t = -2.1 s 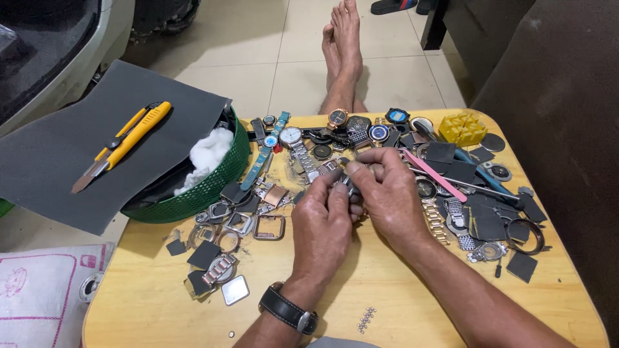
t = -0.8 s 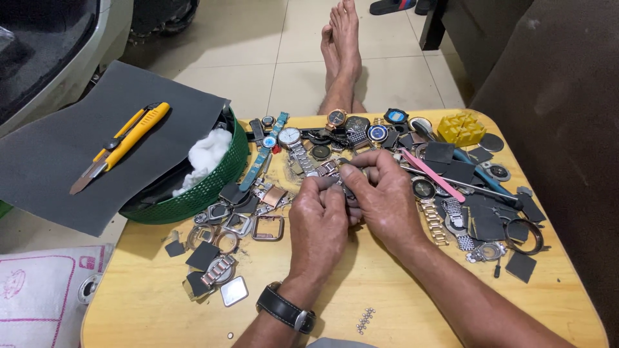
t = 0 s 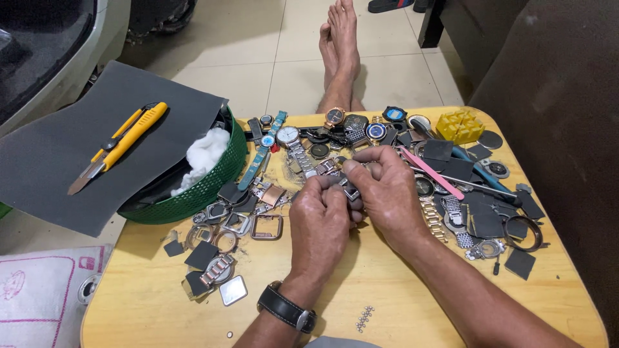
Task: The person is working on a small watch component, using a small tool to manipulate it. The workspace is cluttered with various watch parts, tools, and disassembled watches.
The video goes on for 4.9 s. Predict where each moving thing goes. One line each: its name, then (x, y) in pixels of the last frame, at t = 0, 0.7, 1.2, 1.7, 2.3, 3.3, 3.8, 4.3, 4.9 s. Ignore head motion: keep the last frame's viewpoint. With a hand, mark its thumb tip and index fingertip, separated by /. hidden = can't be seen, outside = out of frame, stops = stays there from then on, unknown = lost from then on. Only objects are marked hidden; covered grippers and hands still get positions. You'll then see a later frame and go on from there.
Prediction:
left hand: (337, 190)/(347, 183) (340, 183)/(343, 170) (342, 182)/(347, 175) (345, 187)/(349, 178) (338, 185)/(345, 176) (334, 184)/(338, 174) (336, 182)/(342, 175) (333, 186)/(338, 176) (342, 190)/(347, 178)

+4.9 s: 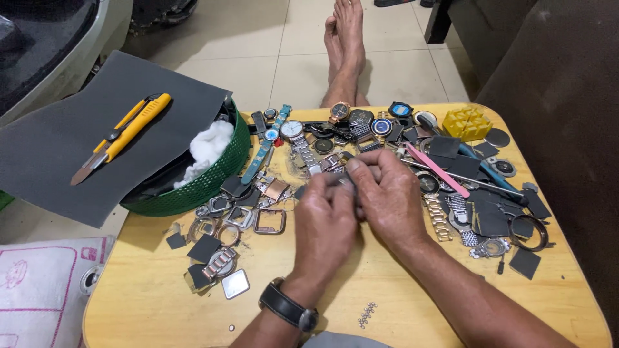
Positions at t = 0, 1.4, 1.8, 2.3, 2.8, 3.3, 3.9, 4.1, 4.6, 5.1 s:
left hand: (345, 188)/(350, 176) (346, 186)/(347, 180) (336, 179)/(338, 171) (331, 182)/(333, 173) (330, 178)/(339, 179) (339, 180)/(345, 178) (334, 179)/(343, 178) (331, 177)/(338, 177) (334, 182)/(344, 180) (337, 183)/(347, 182)
right hand: (352, 164)/(350, 164) (350, 171)/(353, 166) (346, 169)/(345, 167) (346, 169)/(351, 163) (347, 170)/(350, 164) (349, 163)/(354, 159) (350, 166)/(359, 159) (354, 162)/(365, 157) (349, 167)/(349, 161) (352, 169)/(354, 165)

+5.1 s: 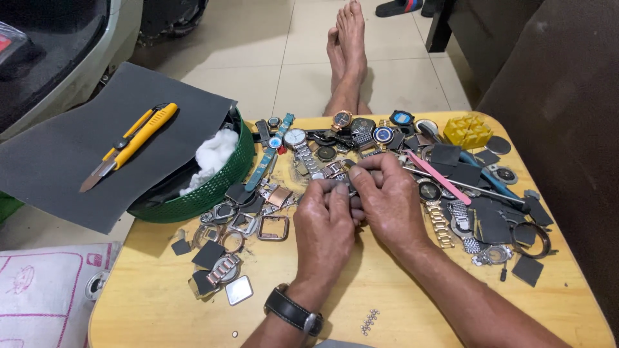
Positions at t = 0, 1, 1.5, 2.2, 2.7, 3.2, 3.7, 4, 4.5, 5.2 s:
right hand: (354, 172)/(357, 169) (352, 164)/(357, 163) (351, 167)/(358, 167) (350, 170)/(360, 166) (350, 173)/(356, 164) (345, 171)/(353, 165) (348, 172)/(355, 159) stops

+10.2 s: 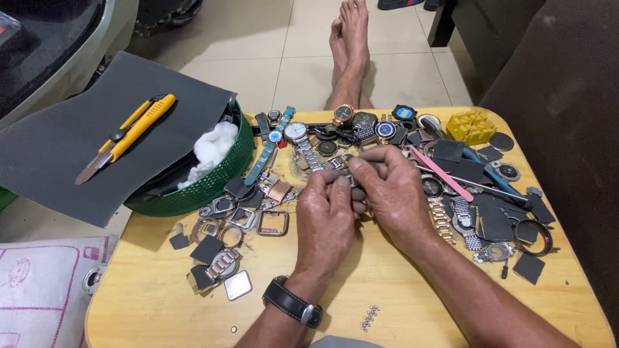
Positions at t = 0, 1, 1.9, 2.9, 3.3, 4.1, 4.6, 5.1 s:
small folded piece of dark sandpaper: (349, 159) (349, 160) (358, 179) (354, 161) stops
left hand: (340, 180)/(349, 174) (336, 179)/(346, 175) (340, 177)/(348, 175) (337, 180)/(349, 176) (352, 185)/(360, 180) (348, 182)/(357, 178) (339, 180)/(349, 175) (336, 179)/(346, 174)
right hand: (352, 163)/(358, 159) (345, 166)/(360, 161) (361, 156)/(347, 166) (354, 169)/(354, 153) (359, 161)/(362, 151) (356, 161)/(358, 152) (355, 168)/(358, 151) (353, 170)/(358, 158)

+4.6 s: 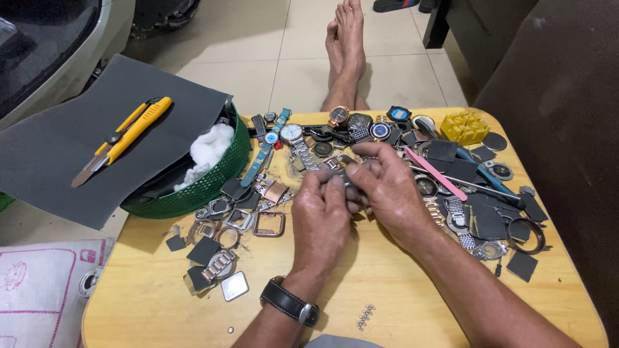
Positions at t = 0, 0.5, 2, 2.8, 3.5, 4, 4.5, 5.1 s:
left hand: (335, 180)/(345, 174) (332, 178)/(342, 174) (348, 183)/(358, 181) (348, 183)/(358, 185) (342, 181)/(355, 185) (337, 178)/(348, 179) (348, 177)/(351, 173) (347, 188)/(350, 180)
right hand: (351, 167)/(354, 150) (349, 169)/(354, 157) (351, 177)/(350, 159) (348, 179)/(349, 162) (351, 165)/(358, 158) (342, 174)/(350, 157) (350, 165)/(356, 154) (342, 171)/(351, 160)

